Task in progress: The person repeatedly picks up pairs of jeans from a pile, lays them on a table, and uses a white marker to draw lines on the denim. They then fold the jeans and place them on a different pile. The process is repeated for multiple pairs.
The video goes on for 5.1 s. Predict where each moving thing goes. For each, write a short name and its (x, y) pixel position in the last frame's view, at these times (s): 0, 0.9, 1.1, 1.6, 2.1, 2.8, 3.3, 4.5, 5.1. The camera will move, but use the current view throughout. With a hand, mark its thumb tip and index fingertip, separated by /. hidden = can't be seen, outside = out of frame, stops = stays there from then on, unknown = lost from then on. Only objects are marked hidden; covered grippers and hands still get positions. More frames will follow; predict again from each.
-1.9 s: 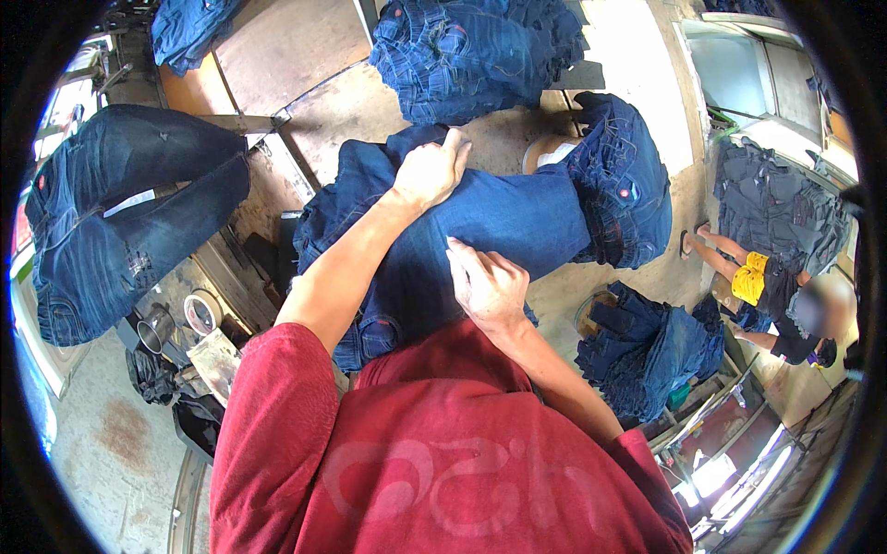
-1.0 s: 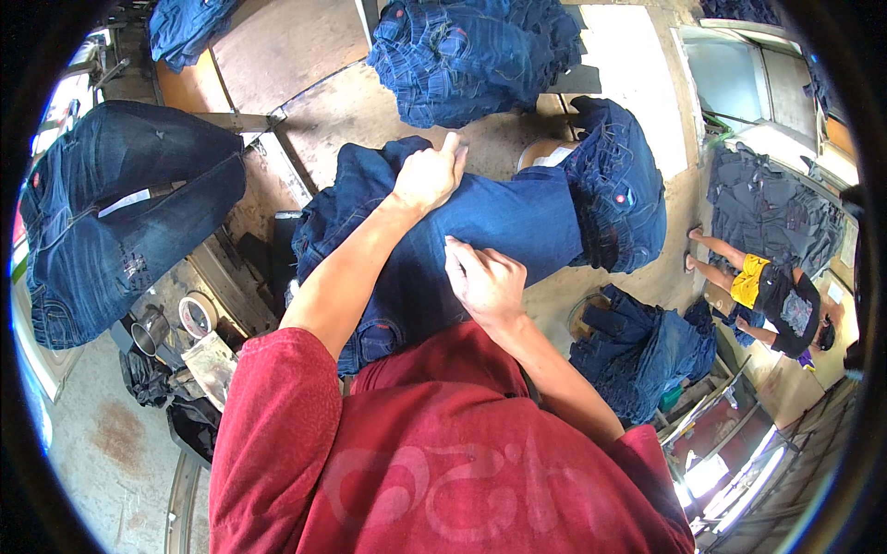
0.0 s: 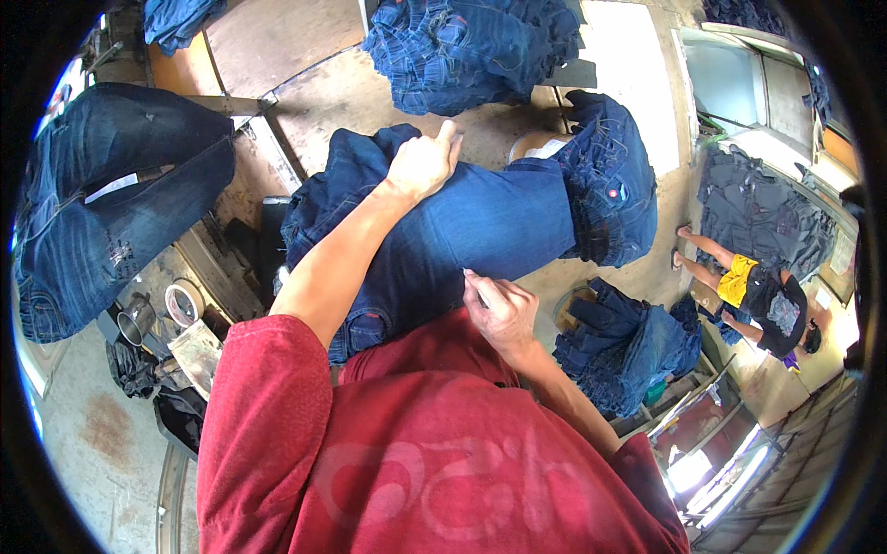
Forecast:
blue denim jeans: (420, 235) (420, 237) (420, 236) (420, 234) (422, 244) (433, 235) (439, 235) (452, 242) (458, 244)
small white marker: (470, 277) (469, 263) (468, 261) (469, 257) (503, 260) (462, 251) (483, 241) (497, 288) (516, 274)
left hand: (459, 142)/(451, 130) (457, 142)/(450, 135) (459, 142)/(450, 134) (459, 143)/(449, 134) (458, 151)/(439, 133) (447, 299)/(426, 278) (424, 309)/(418, 293) (469, 302)/(467, 291) (469, 302)/(469, 299)
right hand: (471, 277)/(468, 272) (470, 269)/(468, 260) (467, 267)/(467, 261) (470, 267)/(468, 263) (502, 265)/(503, 251) (460, 251)/(469, 246) (475, 244)/(486, 239) (486, 289)/(483, 292) (493, 283)/(488, 291)

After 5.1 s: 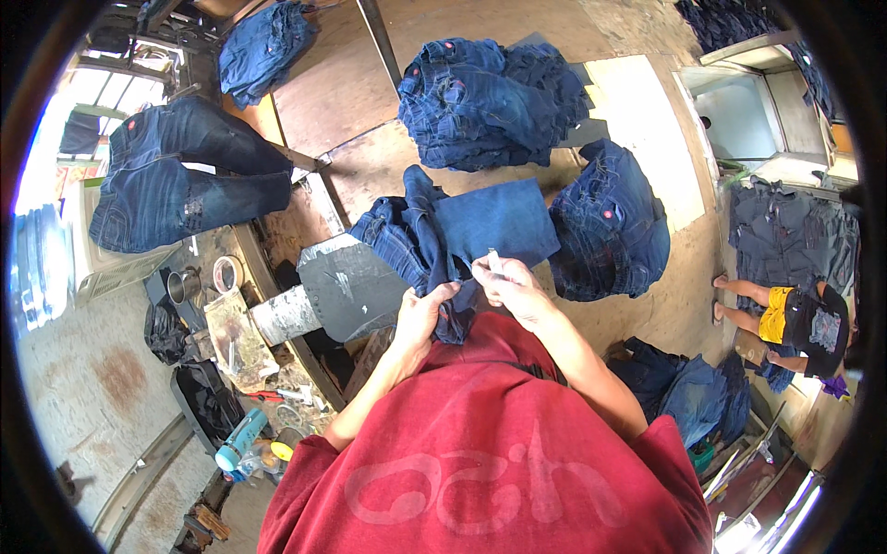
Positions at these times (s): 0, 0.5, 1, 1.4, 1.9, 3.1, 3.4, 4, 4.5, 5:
blue denim jeans: (446, 240) (444, 239) (442, 238) (442, 237) (444, 237) (592, 144) (588, 51) (483, 115) stops
blue denim jeans: (617, 216) (617, 216) (617, 216) (617, 216) (617, 216) (617, 216) (617, 216) (620, 226) (626, 202) (476, 241)
small white marker: (495, 262) (506, 263) (503, 268) (503, 268) (490, 259) hidden hidden (609, 251) (608, 231) (501, 295)
left hand: (453, 285)/(454, 284) (459, 281)/(461, 277) (457, 282)/(458, 280) (456, 289)/(455, 280) (443, 316)/(439, 268) (556, 112)/(559, 108) (508, 22)/(515, 16) (413, 148)/(411, 142) (603, 166)/(616, 187) (375, 234)/(384, 230)
right hand: (474, 269)/(472, 278) (489, 260)/(495, 263) (488, 270)/(496, 277) (487, 268)/(498, 269) (487, 258)/(502, 261) (779, 138)/(778, 153) (747, 126)/(746, 142) (610, 259)/(621, 248) (595, 235)/(613, 227) (477, 307)/(484, 298)

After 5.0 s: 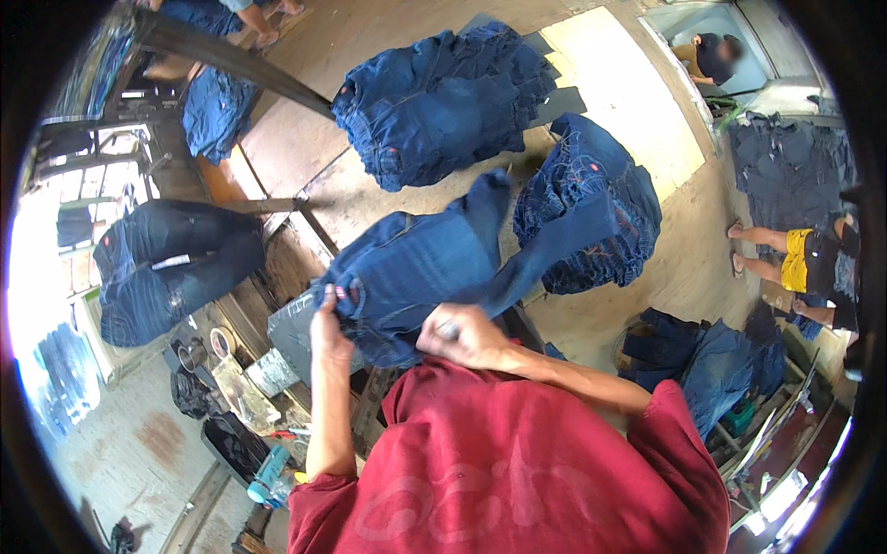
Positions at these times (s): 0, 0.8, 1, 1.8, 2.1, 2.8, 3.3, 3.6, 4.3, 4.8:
blue denim jeans: (430, 270) (433, 258) (447, 253) (429, 275) (407, 291) (408, 301) (413, 295) stops
small white marker: (448, 331) (614, 218) (662, 221) (576, 199) (590, 195) (422, 251) (443, 282) (424, 247) (430, 251) (432, 251)
left hand: (329, 287)/(338, 280) (497, 297)/(490, 248) (509, 290)/(508, 237) (426, 295)/(397, 255) (376, 320)/(332, 281) (462, 201)/(427, 212) (459, 194)/(431, 210) stops
right hand: (423, 348)/(432, 335) (594, 183)/(593, 192) (630, 185)/(645, 220) (514, 184)/(548, 216) (572, 203)/(586, 198) (425, 258)/(420, 246) (445, 286)/(438, 273) (427, 253)/(422, 244) (434, 260)/(428, 253) (437, 261)/(432, 253)

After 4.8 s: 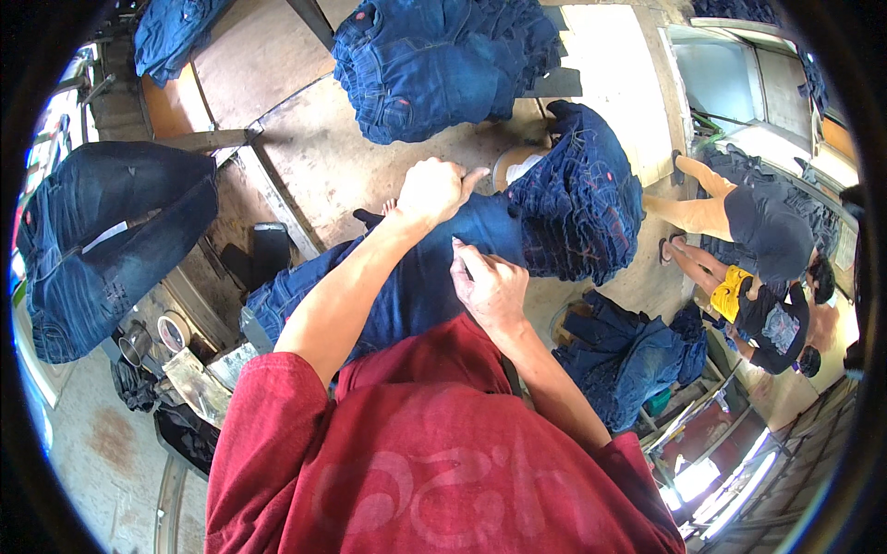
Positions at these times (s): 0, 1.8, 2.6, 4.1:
blue denim jeans: (409, 284) (400, 281) (373, 297) (370, 291)
small white marker: (459, 247) (493, 237) (478, 234) (352, 298)
left hand: (484, 176)/(452, 186) (303, 313)/(262, 315) (282, 330)/(221, 300) (350, 265)/(335, 256)
right hand: (463, 259)/(460, 250) (467, 262)/(497, 237) (449, 257)/(487, 221) (350, 298)/(351, 301)

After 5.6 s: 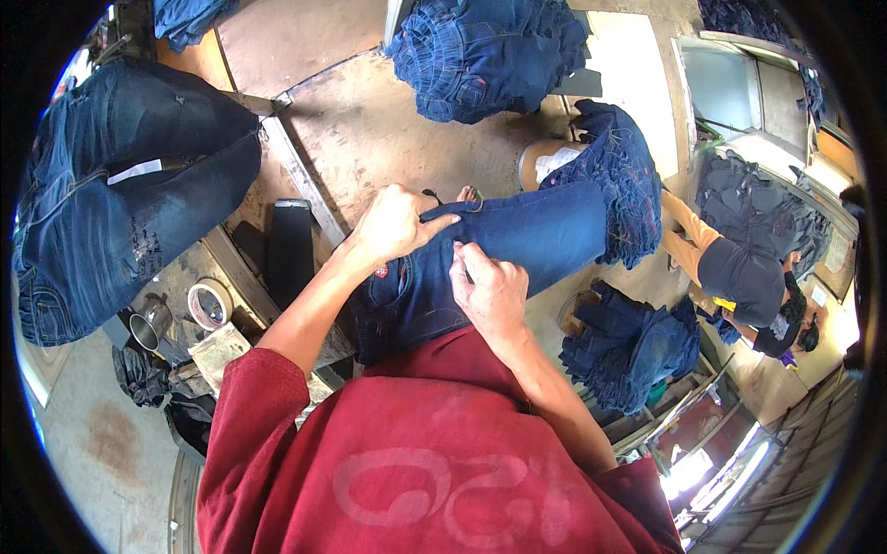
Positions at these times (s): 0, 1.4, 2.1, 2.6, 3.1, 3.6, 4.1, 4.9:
small white marker: (460, 251) (464, 264) (473, 264) (473, 266) (463, 260) (510, 262) (548, 264) (532, 291)
left hand: (447, 223)/(432, 213) (450, 214)/(431, 212) (451, 213)/(432, 210) (449, 212)/(432, 211) (448, 212)/(433, 208) (402, 265)/(343, 232) (416, 297)/(425, 283) (433, 329)/(446, 308)
right hand: (459, 256)/(463, 257) (465, 269)/(466, 267) (467, 266)/(471, 268) (467, 265)/(470, 266) (462, 268)/(465, 268) (509, 264)/(510, 250) (551, 269)/(546, 257) (527, 294)/(524, 281)

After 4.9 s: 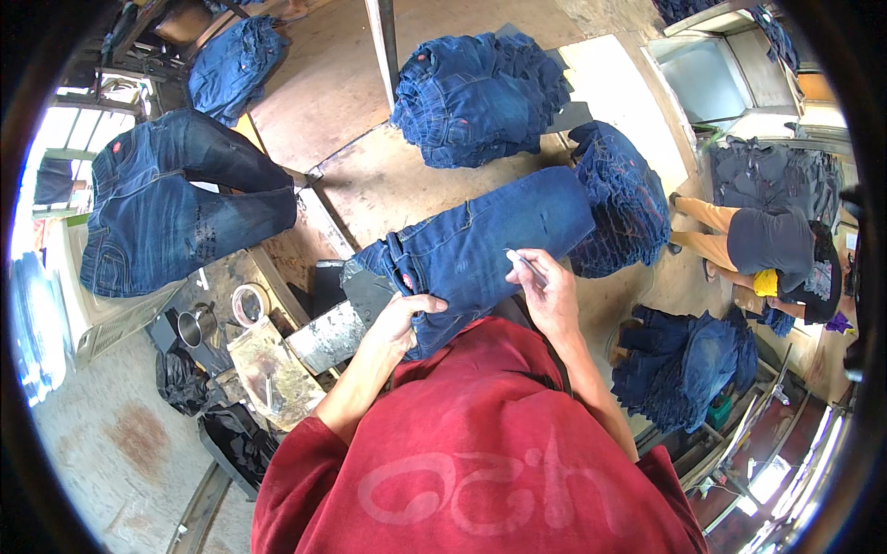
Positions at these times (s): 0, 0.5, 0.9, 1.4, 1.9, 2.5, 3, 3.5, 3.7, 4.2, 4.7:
small white marker: (523, 262) (524, 262) (529, 268) (522, 270) (505, 279) (489, 275) (476, 264) (478, 261) (474, 258) (531, 204) (547, 204)
left hand: (438, 308)/(449, 291) (437, 307)/(449, 287) (430, 304)/(446, 287) (431, 307)/(448, 291) (429, 309)/(441, 299) (427, 316)/(439, 294) (430, 316)/(440, 300) (429, 315)/(441, 288) (427, 316)/(438, 287) (411, 274)/(413, 259) (404, 216)/(403, 229)
right hand: (517, 264)/(514, 255) (520, 266)/(519, 255) (523, 269)/(520, 259) (517, 271)/(514, 261) (501, 277)/(505, 274) (486, 280)/(496, 282) (476, 265)/(488, 268) (484, 265)/(489, 257) (481, 265)/(483, 254) (529, 207)/(528, 206) (547, 203)/(541, 210)

